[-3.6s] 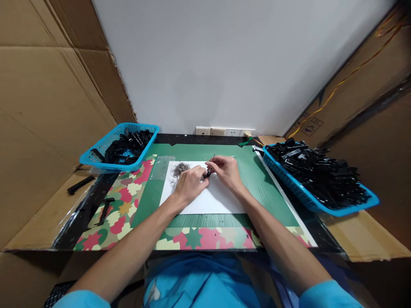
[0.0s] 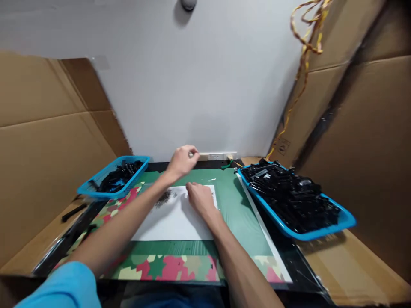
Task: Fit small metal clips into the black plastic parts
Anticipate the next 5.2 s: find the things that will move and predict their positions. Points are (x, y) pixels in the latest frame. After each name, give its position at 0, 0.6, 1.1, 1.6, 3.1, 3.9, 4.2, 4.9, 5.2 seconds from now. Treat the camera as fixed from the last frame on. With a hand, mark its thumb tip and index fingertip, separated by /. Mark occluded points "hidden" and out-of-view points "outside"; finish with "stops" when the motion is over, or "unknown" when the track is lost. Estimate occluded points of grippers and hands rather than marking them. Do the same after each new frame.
black plastic part: hidden hidden hidden hidden (169, 185) (169, 189) (168, 190) (171, 193) (175, 194)
left hand: (197, 155)/(199, 157) (129, 171)/(126, 169) (133, 167)/(130, 167) (118, 165)/(116, 168) (169, 183)/(176, 185) (176, 192)/(179, 190) (175, 191)/(179, 191) (178, 195)/(181, 196) (178, 197)/(183, 187)
right hand: (194, 192)/(190, 193) (197, 185)/(197, 189) (202, 183)/(200, 184) (193, 198)/(191, 200) (189, 200)/(188, 203) (173, 189)/(178, 190) (174, 187)/(179, 190) (178, 192)/(182, 195) (184, 190)/(188, 193)

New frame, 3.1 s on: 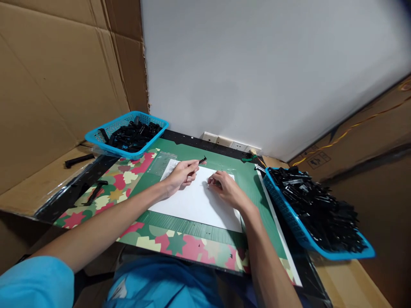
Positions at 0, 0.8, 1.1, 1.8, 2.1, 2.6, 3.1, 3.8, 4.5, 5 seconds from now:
black plastic part: (198, 163) (198, 167) (197, 168) (199, 171) (202, 174) (208, 187) stops
left hand: (202, 162)/(205, 165) (209, 174)/(206, 171) (209, 173)/(206, 172) (208, 177)/(207, 178) (209, 180)/(208, 168) (211, 196)/(207, 192) (211, 198)/(207, 194) (209, 194)/(205, 190) stops
right hand: (212, 184)/(209, 186) (206, 169)/(207, 172) (207, 168)/(207, 172) (208, 174)/(208, 177) (213, 173)/(214, 176) (215, 183)/(216, 186) (214, 186)/(213, 188) (212, 185)/(213, 189) (216, 170)/(211, 171) (212, 170)/(210, 173)

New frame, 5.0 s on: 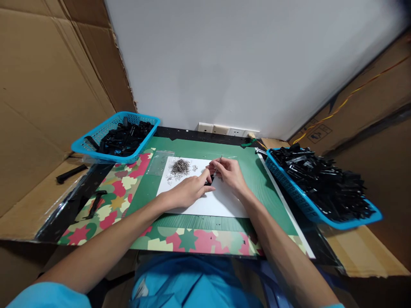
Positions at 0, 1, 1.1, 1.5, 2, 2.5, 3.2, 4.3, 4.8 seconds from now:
black plastic part: (209, 180) (210, 178) (211, 177) (190, 150) (174, 143) (180, 151) (185, 150) (192, 154) (194, 153)
left hand: (214, 188)/(211, 183) (213, 186)/(209, 183) (213, 185)/(210, 182) (193, 156)/(188, 143) (177, 146)/(175, 136) (184, 151)/(190, 145) (187, 155)/(195, 159) (201, 162)/(201, 164) (201, 161)/(201, 166)
right hand: (212, 162)/(211, 165) (213, 164)/(211, 169) (214, 162)/(212, 167) (220, 160)/(214, 162) (195, 170)/(195, 171) (200, 170)/(200, 173) (193, 180)/(193, 180) (202, 163)/(204, 164) (203, 161)/(203, 163)

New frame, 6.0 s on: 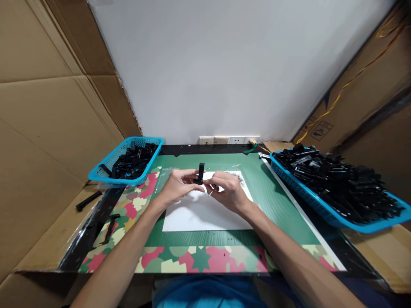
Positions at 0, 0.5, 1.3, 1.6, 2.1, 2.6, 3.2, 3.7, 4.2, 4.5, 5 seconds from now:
black plastic part: (201, 174) (202, 176) (206, 178) (202, 181) (207, 183) (207, 188) (207, 189) (206, 189) (206, 177) (198, 164) (309, 166)
thin metal pick tool: (211, 192) (212, 193) hidden hidden hidden (211, 175) (210, 177) (209, 177) (224, 166) hidden hidden
left hand: (205, 188)/(205, 175) (206, 191)/(206, 182) (206, 182)/(209, 187) (204, 185)/(203, 179) (207, 188)/(206, 185) (208, 192)/(206, 192) (206, 193)/(206, 194) (206, 193)/(203, 196) (204, 182)/(204, 179) (195, 173)/(198, 167) (304, 170)/(306, 163)
right hand: (207, 183)/(206, 189) (206, 188)/(204, 190) (211, 179)/(206, 182) (210, 180)/(205, 183) (213, 174)/(206, 175) (209, 175)/(208, 181) (208, 178)/(209, 185) (207, 178)/(210, 188) (222, 167)/(218, 169) (207, 185)/(208, 190) (205, 191)/(203, 190)

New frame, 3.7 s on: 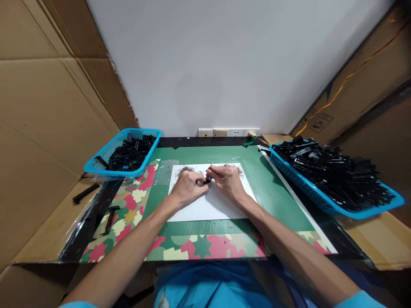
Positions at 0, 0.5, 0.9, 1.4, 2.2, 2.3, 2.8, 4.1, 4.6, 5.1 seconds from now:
black plastic part: (207, 181) (207, 168) (199, 155) (311, 155) hidden hidden hidden hidden hidden hidden
black plastic part: hidden hidden hidden hidden hidden hidden hidden hidden (172, 141) (205, 163)
thin metal pick tool: (210, 169) (225, 157) hidden hidden hidden hidden hidden hidden hidden hidden
left hand: (206, 184)/(204, 187) (205, 173)/(204, 170) (196, 164)/(199, 158) (307, 159)/(309, 153) (344, 141)/(341, 146) (310, 142)/(310, 146) (145, 137)/(145, 136) (131, 145)/(127, 145) (182, 141)/(179, 139) (201, 163)/(199, 158)
right hand: (208, 170)/(210, 179) (224, 158)/(219, 160) (207, 177)/(208, 181) (205, 182)/(203, 182) (202, 184)/(201, 180) (204, 184)/(204, 182) (208, 180)/(207, 183) (222, 173)/(222, 175) (219, 173)/(223, 175) (223, 172)/(221, 175)

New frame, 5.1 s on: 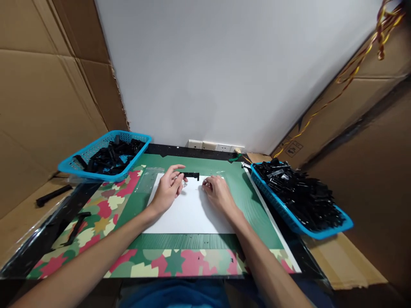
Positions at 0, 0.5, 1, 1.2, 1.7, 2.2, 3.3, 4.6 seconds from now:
black plastic part: (189, 175) (183, 173) (175, 169) (177, 174) (183, 180) (184, 183) (180, 193) (182, 191)
left hand: (185, 174)/(185, 169) (181, 170)/(182, 168) (171, 166)/(173, 164) (173, 168)/(176, 166) (182, 174)/(183, 172) (184, 175)/(184, 175) (192, 184)/(191, 179) (194, 187)/(191, 186)
right hand: (206, 185)/(204, 187) (207, 188)/(207, 190) (207, 182)/(205, 183) (207, 182)/(205, 183) (207, 181)/(205, 183) (208, 183)/(208, 184) (197, 189)/(198, 182) (196, 189)/(194, 189)

